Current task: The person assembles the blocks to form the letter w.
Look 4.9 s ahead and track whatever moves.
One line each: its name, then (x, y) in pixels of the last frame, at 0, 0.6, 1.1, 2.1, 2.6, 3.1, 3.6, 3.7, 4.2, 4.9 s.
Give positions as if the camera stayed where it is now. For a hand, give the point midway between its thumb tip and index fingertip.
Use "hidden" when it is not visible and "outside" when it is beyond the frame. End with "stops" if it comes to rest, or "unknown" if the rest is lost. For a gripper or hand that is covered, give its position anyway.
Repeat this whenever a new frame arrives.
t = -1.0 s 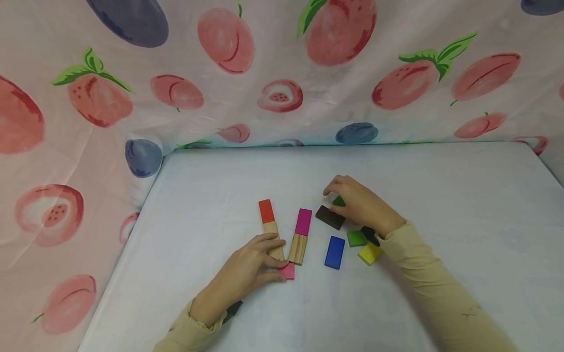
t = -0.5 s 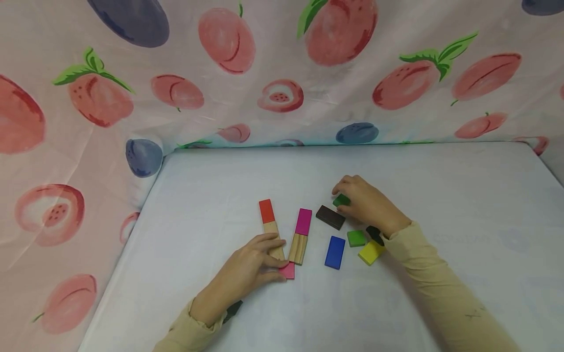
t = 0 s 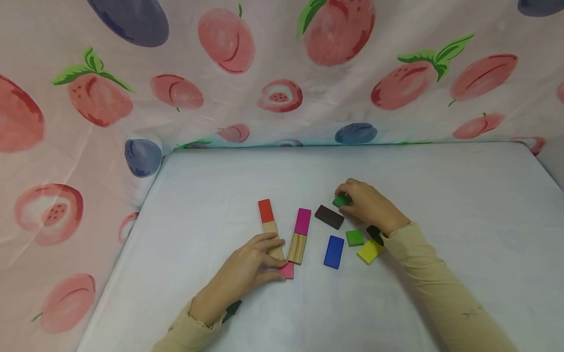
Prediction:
dark green square block: (341, 200) (337, 197) (328, 197) (318, 198) (314, 201) stops
right hand: (339, 203) (336, 200) (327, 198) (317, 198) (312, 201) stops

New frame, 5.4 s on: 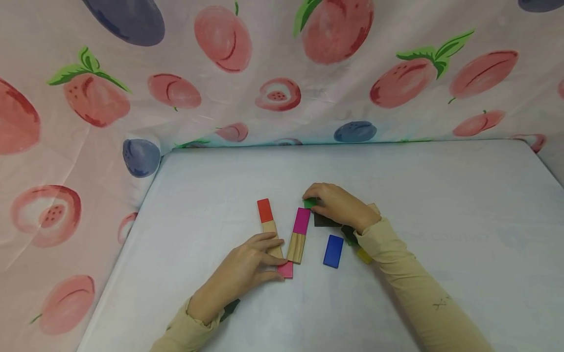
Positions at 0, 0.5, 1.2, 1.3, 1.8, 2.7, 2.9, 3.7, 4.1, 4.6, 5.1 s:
left hand: (287, 270) (287, 270) (292, 237) (293, 235) (303, 226) (309, 220) stops
right hand: (308, 204) (308, 204) (316, 206) (317, 207) (323, 210) (324, 217) stops

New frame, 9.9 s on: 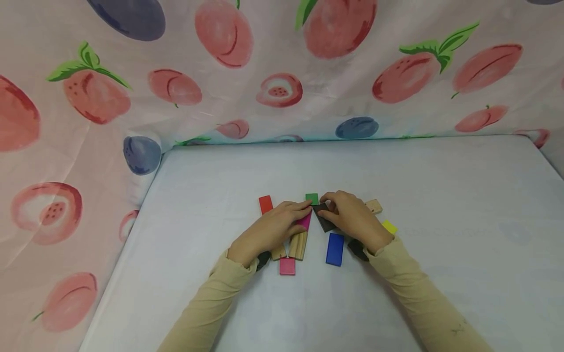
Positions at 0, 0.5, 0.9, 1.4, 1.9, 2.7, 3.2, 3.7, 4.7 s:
right hand: (322, 208) (327, 212) (328, 223) (330, 234) (331, 244) (331, 250) (335, 249) stops

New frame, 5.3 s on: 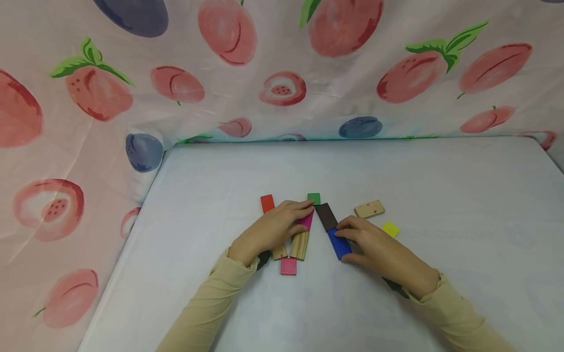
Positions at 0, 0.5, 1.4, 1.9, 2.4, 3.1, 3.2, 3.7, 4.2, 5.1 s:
light green square block: hidden hidden (359, 235) (359, 235) (359, 234) (360, 241) (362, 244) (363, 252) (363, 257) (361, 264)
long yellow block: (390, 230) (390, 230) (390, 230) (390, 230) (390, 230) (377, 249) (378, 249) (382, 246) stops
right hand: (341, 247) (340, 247) (348, 240) (356, 238) (359, 237) (360, 245) (361, 247) (363, 255) (363, 262) (361, 268)

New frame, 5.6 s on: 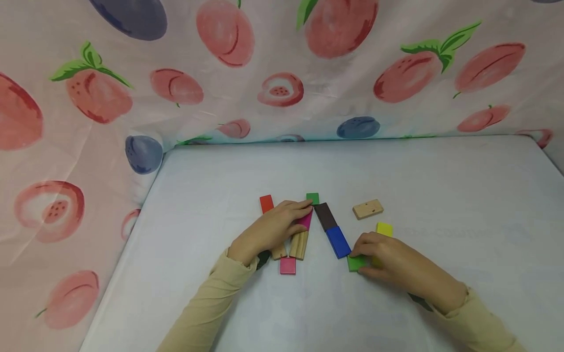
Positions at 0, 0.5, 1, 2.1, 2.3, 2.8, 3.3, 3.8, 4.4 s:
long yellow block: (383, 241) (383, 241) (383, 241) (383, 246) (383, 245) (380, 242) (376, 236) (372, 231) (368, 230)
right hand: (356, 266) (358, 264) (363, 255) (377, 249) (377, 249) (374, 246) (371, 240) (365, 236) (361, 234)

